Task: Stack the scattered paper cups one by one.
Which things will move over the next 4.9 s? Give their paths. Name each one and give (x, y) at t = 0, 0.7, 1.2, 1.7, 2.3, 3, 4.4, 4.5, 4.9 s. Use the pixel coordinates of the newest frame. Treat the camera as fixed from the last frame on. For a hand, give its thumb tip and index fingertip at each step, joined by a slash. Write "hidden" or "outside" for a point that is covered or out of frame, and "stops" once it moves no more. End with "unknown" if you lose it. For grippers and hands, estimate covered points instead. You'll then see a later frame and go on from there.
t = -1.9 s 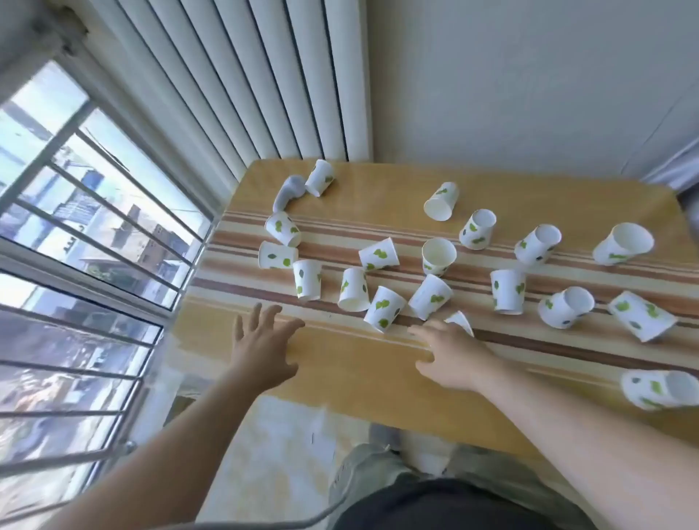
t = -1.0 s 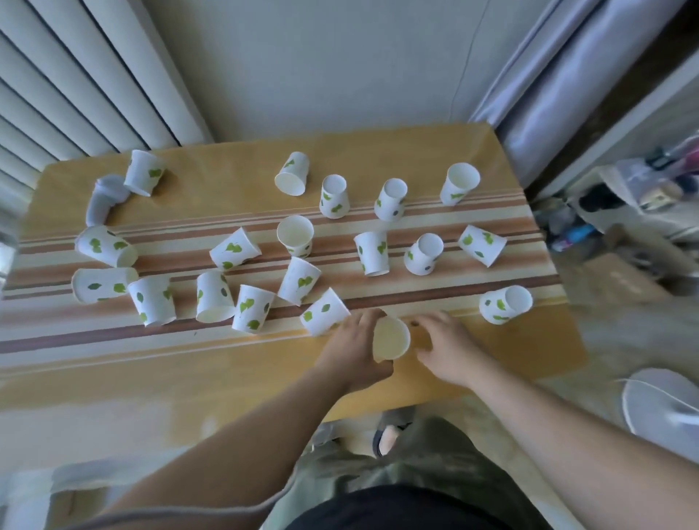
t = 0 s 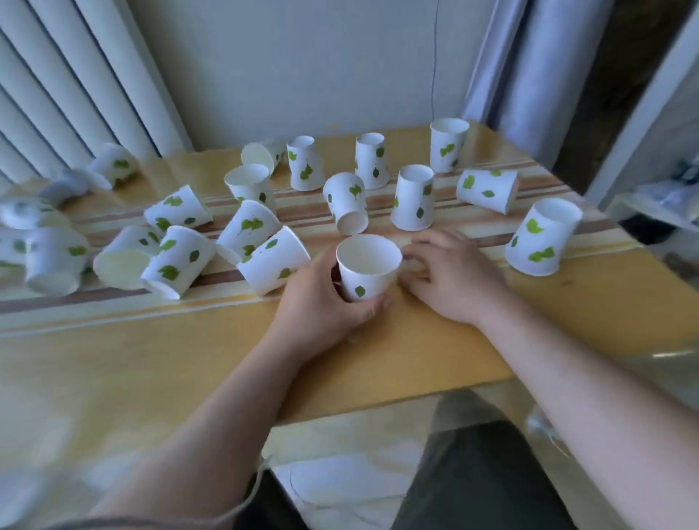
leaf-print paper cup (base of the stack): (367, 268) (304, 293) (306, 291) (294, 262) (277, 248) (286, 254) (316, 232) stops
leaf-print paper cup: (273, 260) (273, 260) (311, 232) (331, 225) (285, 221) hidden hidden hidden hidden
leaf-print paper cup: (346, 202) (346, 202) (346, 202) (346, 202) (281, 200) (329, 194) hidden hidden hidden
leaf-print paper cup: (247, 231) (247, 231) (247, 231) (247, 231) (247, 231) (247, 231) (242, 170) (273, 162) (296, 197)
left hand: (389, 304)/(368, 253) (330, 327)/(316, 286) (332, 320)/(317, 277) (314, 290)/(301, 235) (300, 269)/(282, 246) (309, 272)/(289, 250) (271, 181)/(214, 141) (295, 176)/(256, 144) (318, 218)/(276, 163)
right hand: (401, 275)/(402, 262) (322, 259)/(293, 208) (320, 255)/(321, 206) (333, 221)/(328, 177) (265, 202)/(284, 175) (316, 214)/(326, 165) (307, 257)/(311, 205) stops

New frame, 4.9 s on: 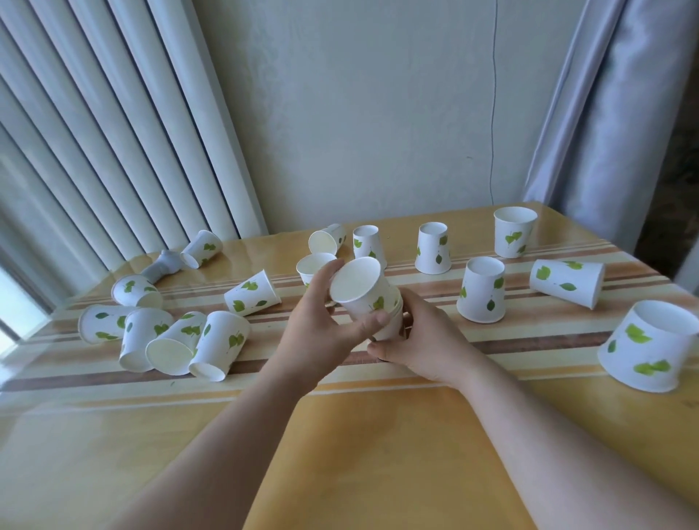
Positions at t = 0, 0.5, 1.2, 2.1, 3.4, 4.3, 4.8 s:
leaf-print paper cup (base of the stack): (386, 325) (347, 337) (315, 337) (314, 334) (321, 322) stops
leaf-print paper cup: (366, 293) (337, 313) hidden hidden hidden hidden hidden
leaf-print paper cup: (220, 345) (228, 336) (252, 299) (285, 314) hidden hidden hidden
leaf-print paper cup: (177, 343) (177, 343) (177, 343) (207, 311) (301, 296) hidden hidden
leaf-print paper cup: (252, 294) (252, 294) (252, 294) (252, 294) (261, 295) (289, 285) (316, 298)
left hand: (389, 317)/(349, 261) (251, 352)/(227, 306) (288, 301)/(261, 269) (228, 320)/(194, 301) (273, 310)/(254, 271) (308, 304)/(298, 273) (328, 351)/(320, 319)
right hand: (369, 349)/(376, 301) (338, 367)/(345, 312) (295, 362)/(310, 314) (303, 362)/(314, 315) (311, 350)/(324, 312) (308, 351)/(323, 307) (311, 370)/(317, 328)

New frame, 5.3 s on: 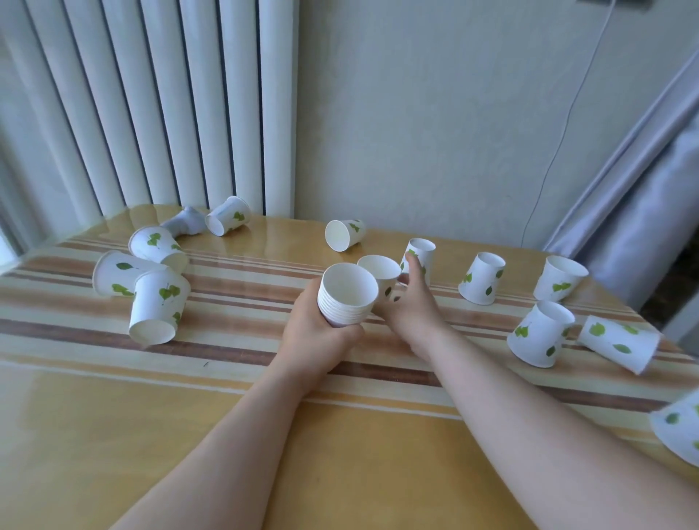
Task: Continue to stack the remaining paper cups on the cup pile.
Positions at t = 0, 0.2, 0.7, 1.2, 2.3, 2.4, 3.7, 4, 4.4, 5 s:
leaf-print paper cup (base of the stack): (345, 304) (348, 302) (374, 320) (432, 351) (418, 333) (413, 329) (377, 326) (377, 323) (378, 328) (377, 321)
leaf-print paper cup: (380, 276) (376, 274) (426, 292) (463, 335) hidden hidden hidden hidden hidden hidden
leaf-print paper cup: (541, 333) (541, 333) (541, 333) (541, 333) (510, 307) (520, 287) (378, 288) (377, 287) hidden hidden
leaf-print paper cup: (158, 307) (158, 307) (158, 307) (158, 307) (158, 307) (158, 307) (163, 295) (234, 286) (367, 245) (371, 283)
left hand: (356, 333)/(348, 293) (357, 331)/(348, 290) (376, 351)/(378, 294) (435, 390)/(432, 323) (424, 369)/(412, 319) (419, 366)/(406, 318) (204, 316)/(136, 274) (254, 303)/(237, 272) (399, 282)/(385, 255) (262, 290)/(257, 265)
right hand: (355, 297)/(403, 250) (361, 295)/(385, 253) (423, 300)/(431, 275) (491, 365)/(484, 312) (502, 303)/(514, 290) (504, 292)/(514, 276) (362, 359)/(379, 309) stops

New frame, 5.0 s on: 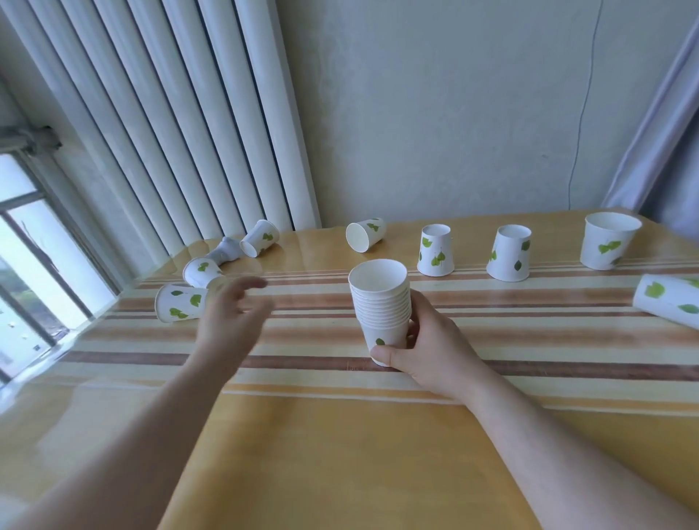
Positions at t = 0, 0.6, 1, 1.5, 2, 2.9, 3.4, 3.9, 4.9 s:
leaf-print paper cup (base of the stack): (382, 315) (346, 323) (338, 293) (340, 298) (340, 290) (340, 291) (339, 284) (321, 275) (325, 273)
leaf-print paper cup: (378, 279) (326, 293) hidden hidden hidden hidden hidden hidden hidden
leaf-print paper cup: (180, 304) (198, 300) (246, 253) (285, 246) (317, 255) hidden hidden hidden hidden
leaf-print paper cup: (203, 273) (203, 273) (203, 273) (203, 273) (240, 254) (296, 220) (329, 253) (315, 249) hidden
left hand: (274, 301)/(267, 280) (191, 292)/(194, 299) (245, 253)/(242, 259) (307, 249)/(280, 221) (249, 263)/(241, 249) (307, 227)/(272, 186) (342, 291)/(311, 243) (334, 306)/(320, 285) (334, 305)/(323, 286)
right hand: (375, 353)/(385, 300) (340, 364)/(346, 304) (330, 332)/(340, 281) (332, 332)/(343, 281) (333, 329)/(343, 279) (331, 329)/(342, 279) (332, 328)/(347, 280) (369, 329)/(353, 294) (423, 286)/(419, 265)

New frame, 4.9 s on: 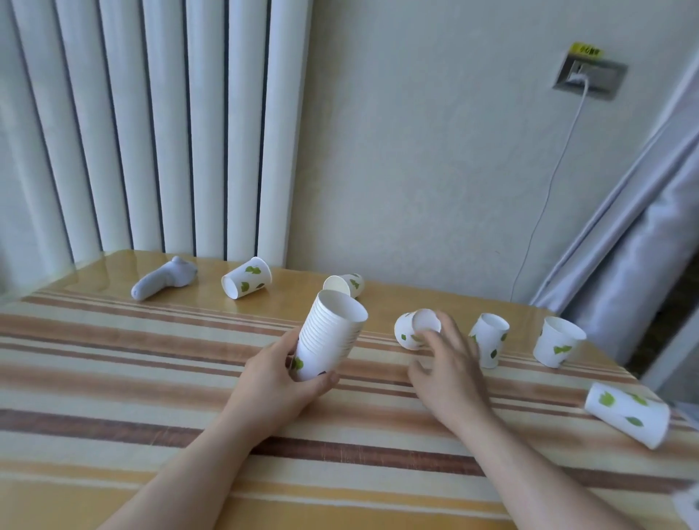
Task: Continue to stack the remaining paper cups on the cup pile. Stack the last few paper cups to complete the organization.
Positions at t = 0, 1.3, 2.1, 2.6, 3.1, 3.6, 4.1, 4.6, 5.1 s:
leaf-print paper cup (base of the stack): (327, 337) (324, 339) (309, 323) (317, 328) (313, 332) (391, 363) (508, 396) (373, 332) (364, 328)
leaf-print paper cup: (416, 329) (369, 294) (333, 295) hidden hidden hidden hidden hidden hidden
leaf-print paper cup: (344, 286) (344, 286) (375, 286) (403, 285) (360, 297) (404, 329) (507, 353) (372, 301) (366, 297)
leaf-print paper cup: (247, 279) (247, 279) (247, 279) (247, 279) (247, 279) (247, 279) (247, 279) (247, 279) (240, 261)
left hand: (334, 377)/(320, 350) (333, 373)/(321, 328) (316, 357)/(302, 316) (319, 364)/(308, 323) (317, 366)/(305, 319) (394, 424)/(387, 392) (506, 456)/(513, 425) (250, 289)/(252, 271) (235, 273)/(217, 262)
right hand: (417, 364)/(415, 340) (361, 319)/(378, 285) (357, 305)/(327, 281) (413, 280)/(403, 280) (350, 321)/(365, 290) (459, 387)/(454, 330) (492, 427)/(496, 381) (359, 367)/(379, 319) (348, 372)/(362, 330)

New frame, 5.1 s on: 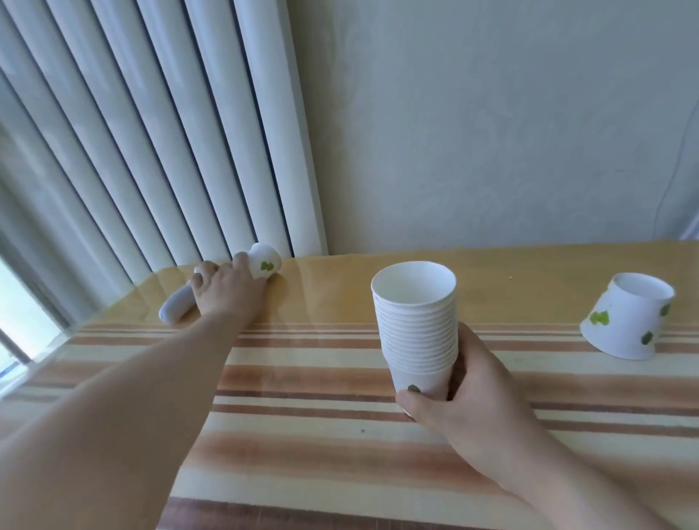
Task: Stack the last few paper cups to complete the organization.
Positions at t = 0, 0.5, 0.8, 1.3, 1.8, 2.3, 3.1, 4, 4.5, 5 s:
leaf-print paper cup (base of the stack): (417, 333) (425, 348) (497, 433) (645, 466) (607, 360) (547, 276) (546, 283) (561, 400) (552, 391) (573, 402)
leaf-print paper cup: (260, 262) (303, 255) (486, 341) (687, 414) (642, 302) hidden hidden hidden hidden hidden
leaf-print paper cup: outside outside outside outside outside outside (668, 181) (611, 312) (566, 316) (583, 319)
leaf-print paper cup: (627, 316) (627, 316) (627, 316) (627, 316) (627, 316) (627, 316) (627, 316) (627, 316) (622, 312) (666, 379)
left hand: (261, 277)/(242, 267) (348, 278)/(338, 258) (531, 420)/(496, 338) outside/(624, 406) (667, 440)/(607, 374) (575, 314)/(544, 289) (581, 327)/(546, 293) (567, 485)/(534, 411) (562, 478)/(536, 412) (579, 490)/(549, 420)
right hand: (402, 401)/(414, 337) (404, 417)/(425, 346) (485, 516)/(497, 410) outside/(619, 456) outside outside outside outside (604, 316)/(600, 276) outside

